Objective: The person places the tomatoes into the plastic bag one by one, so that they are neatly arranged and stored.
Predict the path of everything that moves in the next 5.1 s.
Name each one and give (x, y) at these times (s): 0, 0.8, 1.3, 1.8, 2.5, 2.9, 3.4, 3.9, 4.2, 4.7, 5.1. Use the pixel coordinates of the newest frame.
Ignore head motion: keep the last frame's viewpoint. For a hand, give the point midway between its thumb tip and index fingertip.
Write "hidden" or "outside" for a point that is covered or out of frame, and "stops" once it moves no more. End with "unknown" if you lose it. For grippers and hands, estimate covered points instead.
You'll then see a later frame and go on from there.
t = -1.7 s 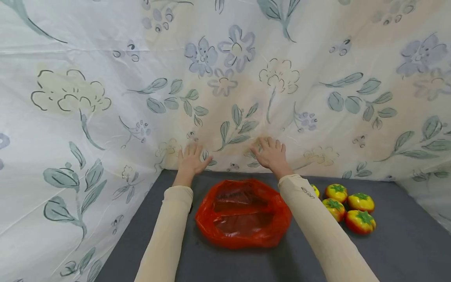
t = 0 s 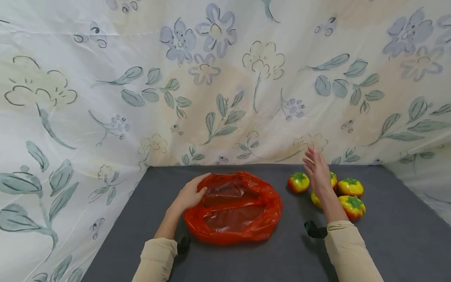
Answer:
yellow-red tomato: (298, 183) (298, 183) (298, 183) (296, 179) (295, 178) (296, 172) (296, 172) (296, 170) (293, 168) (284, 167) (275, 168)
left hand: (210, 182) (214, 196) (215, 202) (213, 207) (209, 211) (208, 212) (209, 209) (218, 203) stops
right hand: (315, 148) (308, 162) (298, 171) (298, 176) (298, 175) (300, 169) (300, 167) (300, 165) (298, 163) (290, 163) (281, 163)

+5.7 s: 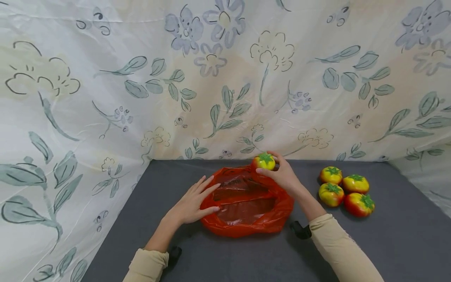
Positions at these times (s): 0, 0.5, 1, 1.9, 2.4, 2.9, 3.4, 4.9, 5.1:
yellow-red tomato: (264, 164) (249, 171) (240, 176) (232, 182) (228, 185) (225, 187) (221, 187) stops
right hand: (265, 160) (249, 167) (239, 173) (230, 180) (227, 184) (224, 186) (221, 186) (239, 167) (248, 161)

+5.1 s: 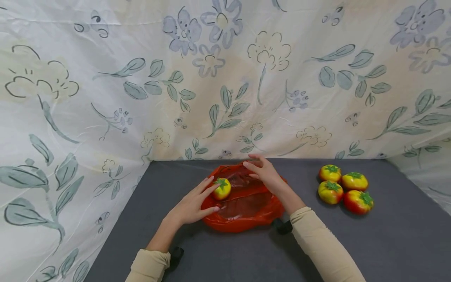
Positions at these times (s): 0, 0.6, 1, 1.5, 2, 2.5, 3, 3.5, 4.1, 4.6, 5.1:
right hand: (248, 160) (268, 153) (279, 152) (292, 152) (309, 151) (325, 153) (335, 157) (337, 163) (341, 164) (356, 163) (366, 174)

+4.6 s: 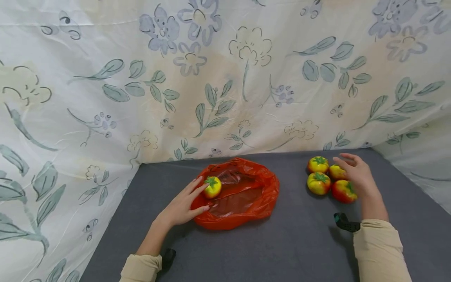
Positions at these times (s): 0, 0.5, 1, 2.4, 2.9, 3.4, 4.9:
yellow-red tomato: (345, 191) (345, 191) (345, 191) (345, 192) (345, 190) (343, 187) (332, 169)
right hand: (342, 155) (353, 166) (355, 171) (343, 184) (342, 185) (343, 182) (333, 164)

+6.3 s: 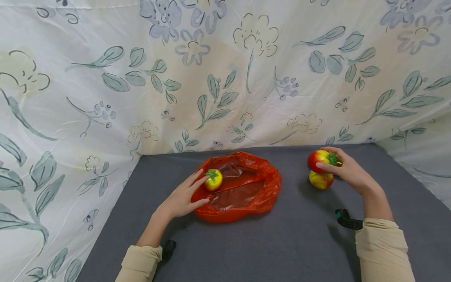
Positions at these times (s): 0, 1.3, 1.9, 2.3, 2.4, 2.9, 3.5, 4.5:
yellow-red tomato: (323, 161) (300, 161) (287, 163) (279, 163) (278, 163) (272, 164) (267, 165) (258, 166)
right hand: (323, 155) (300, 156) (286, 158) (277, 160) (275, 160) (268, 161) (263, 161) (255, 163)

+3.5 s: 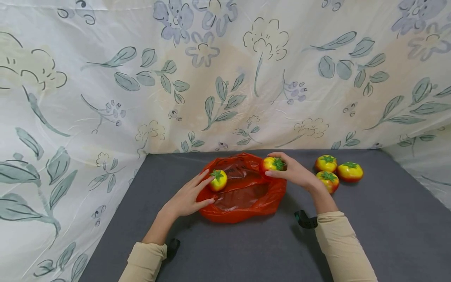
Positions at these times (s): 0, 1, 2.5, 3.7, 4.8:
yellow-red tomato: (273, 168) (264, 168) (254, 169) (239, 179) (224, 194)
right hand: (270, 164) (261, 165) (252, 167) (237, 176) (223, 192)

